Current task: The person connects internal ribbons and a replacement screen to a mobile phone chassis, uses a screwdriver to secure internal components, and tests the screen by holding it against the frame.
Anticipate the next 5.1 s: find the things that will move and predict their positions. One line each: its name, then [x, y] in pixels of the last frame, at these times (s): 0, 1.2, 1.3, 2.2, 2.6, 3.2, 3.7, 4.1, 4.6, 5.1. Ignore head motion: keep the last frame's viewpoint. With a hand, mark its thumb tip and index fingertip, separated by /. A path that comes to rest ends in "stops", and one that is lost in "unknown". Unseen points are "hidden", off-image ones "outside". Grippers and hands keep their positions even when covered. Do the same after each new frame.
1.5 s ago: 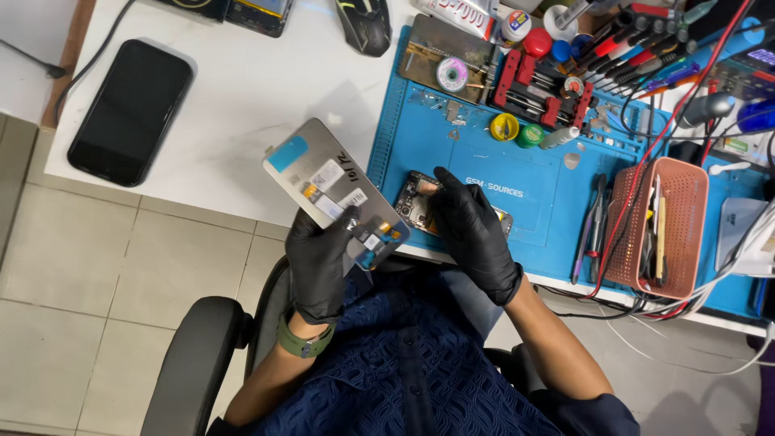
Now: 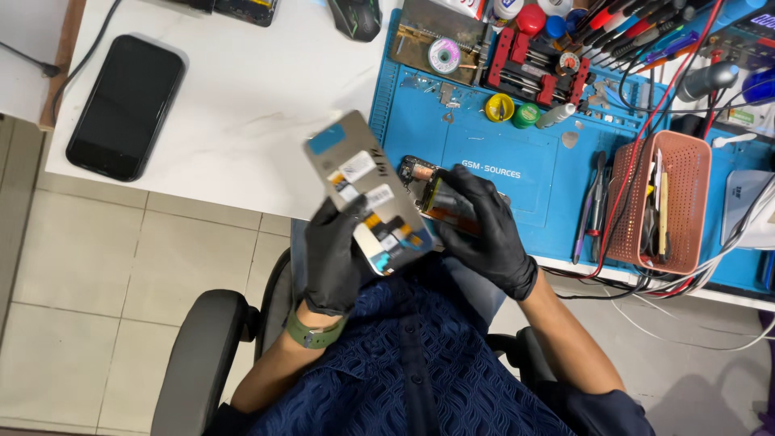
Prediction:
replacement phone screen: [367, 194] [500, 246] [505, 250] [481, 214] [520, 220] stops
left hand: [366, 200]/[357, 183] [462, 232]/[483, 209] [458, 233]/[478, 213] [442, 194]/[450, 165] [433, 192]/[441, 162] [408, 201]/[415, 181] [400, 198]/[406, 178] [397, 198]/[406, 178] [398, 198]/[406, 179] [423, 211]/[427, 190]
right hand: [435, 220]/[454, 170] [470, 292]/[515, 182] [472, 297]/[519, 187] [478, 245]/[483, 169] [439, 213]/[443, 199] [434, 198]/[427, 183] [436, 203]/[432, 194] [434, 202]/[429, 194] [436, 206]/[427, 190] [457, 189]/[442, 163]

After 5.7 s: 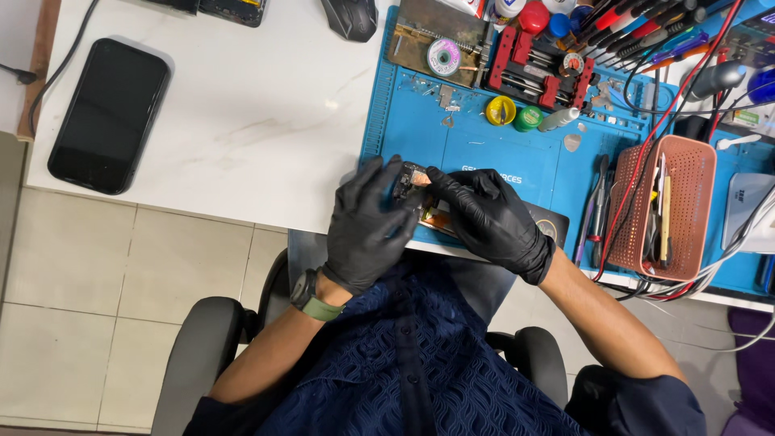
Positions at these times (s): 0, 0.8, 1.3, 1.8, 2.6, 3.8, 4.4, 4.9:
replacement phone screen: [528, 223] [528, 223] [528, 223] [528, 223] [528, 223] [504, 220] [519, 225] [519, 225]
left hand: [413, 209]/[409, 220] [393, 198]/[405, 179] [395, 199]/[404, 176] [393, 197]/[403, 176] [393, 197]/[404, 176] [426, 217]/[434, 197] [422, 216]/[439, 189] [413, 227]/[431, 204]
right hand: [451, 205]/[432, 170] [458, 200]/[445, 140] [459, 207]/[440, 162] [458, 204]/[448, 150] [460, 208]/[443, 159] [506, 184]/[508, 141] [464, 263]/[447, 242] [435, 270]/[428, 244]

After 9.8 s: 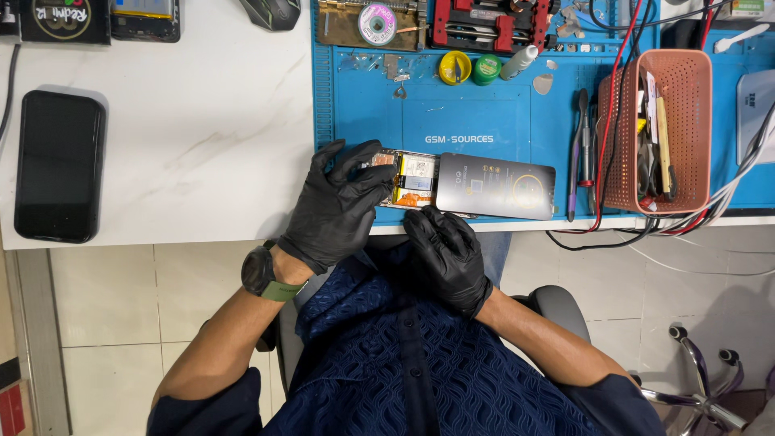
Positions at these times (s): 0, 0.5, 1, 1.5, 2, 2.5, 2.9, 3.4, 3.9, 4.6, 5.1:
left hand: [377, 202]/[398, 190] [390, 206]/[407, 189] [393, 208]/[407, 184] [387, 200]/[393, 190] [376, 198]/[386, 192] [374, 199]/[384, 196] [373, 198]/[380, 198] [372, 197]/[378, 200] [372, 198]/[379, 199] [368, 186]/[385, 182] [388, 213]/[388, 186]

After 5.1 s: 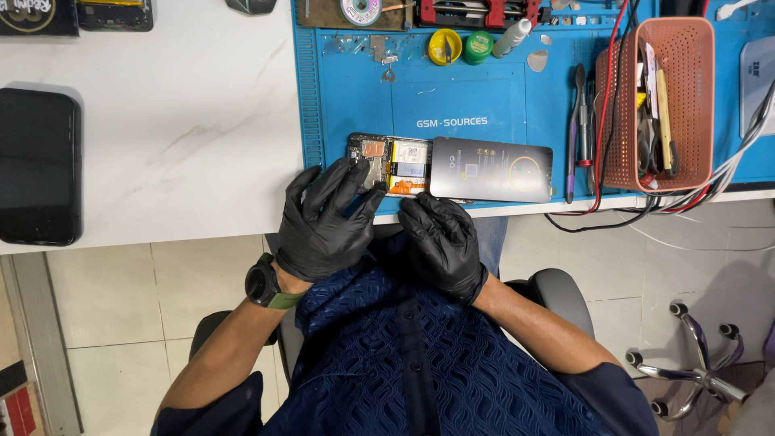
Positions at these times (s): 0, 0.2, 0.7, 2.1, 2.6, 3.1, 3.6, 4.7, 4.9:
left hand: [384, 204]/[382, 176] [382, 201]/[383, 174] [370, 215]/[387, 192] [363, 209]/[383, 189] [363, 205]/[388, 187] [370, 216]/[399, 193] [364, 215]/[393, 197] [365, 219]/[403, 195] [362, 217]/[396, 191]
right hand: [405, 247]/[395, 219] [403, 247]/[395, 216] [404, 244]/[396, 215] [407, 245]/[395, 216] [403, 242]/[395, 210] [409, 237]/[400, 213] [411, 235]/[402, 215] stops

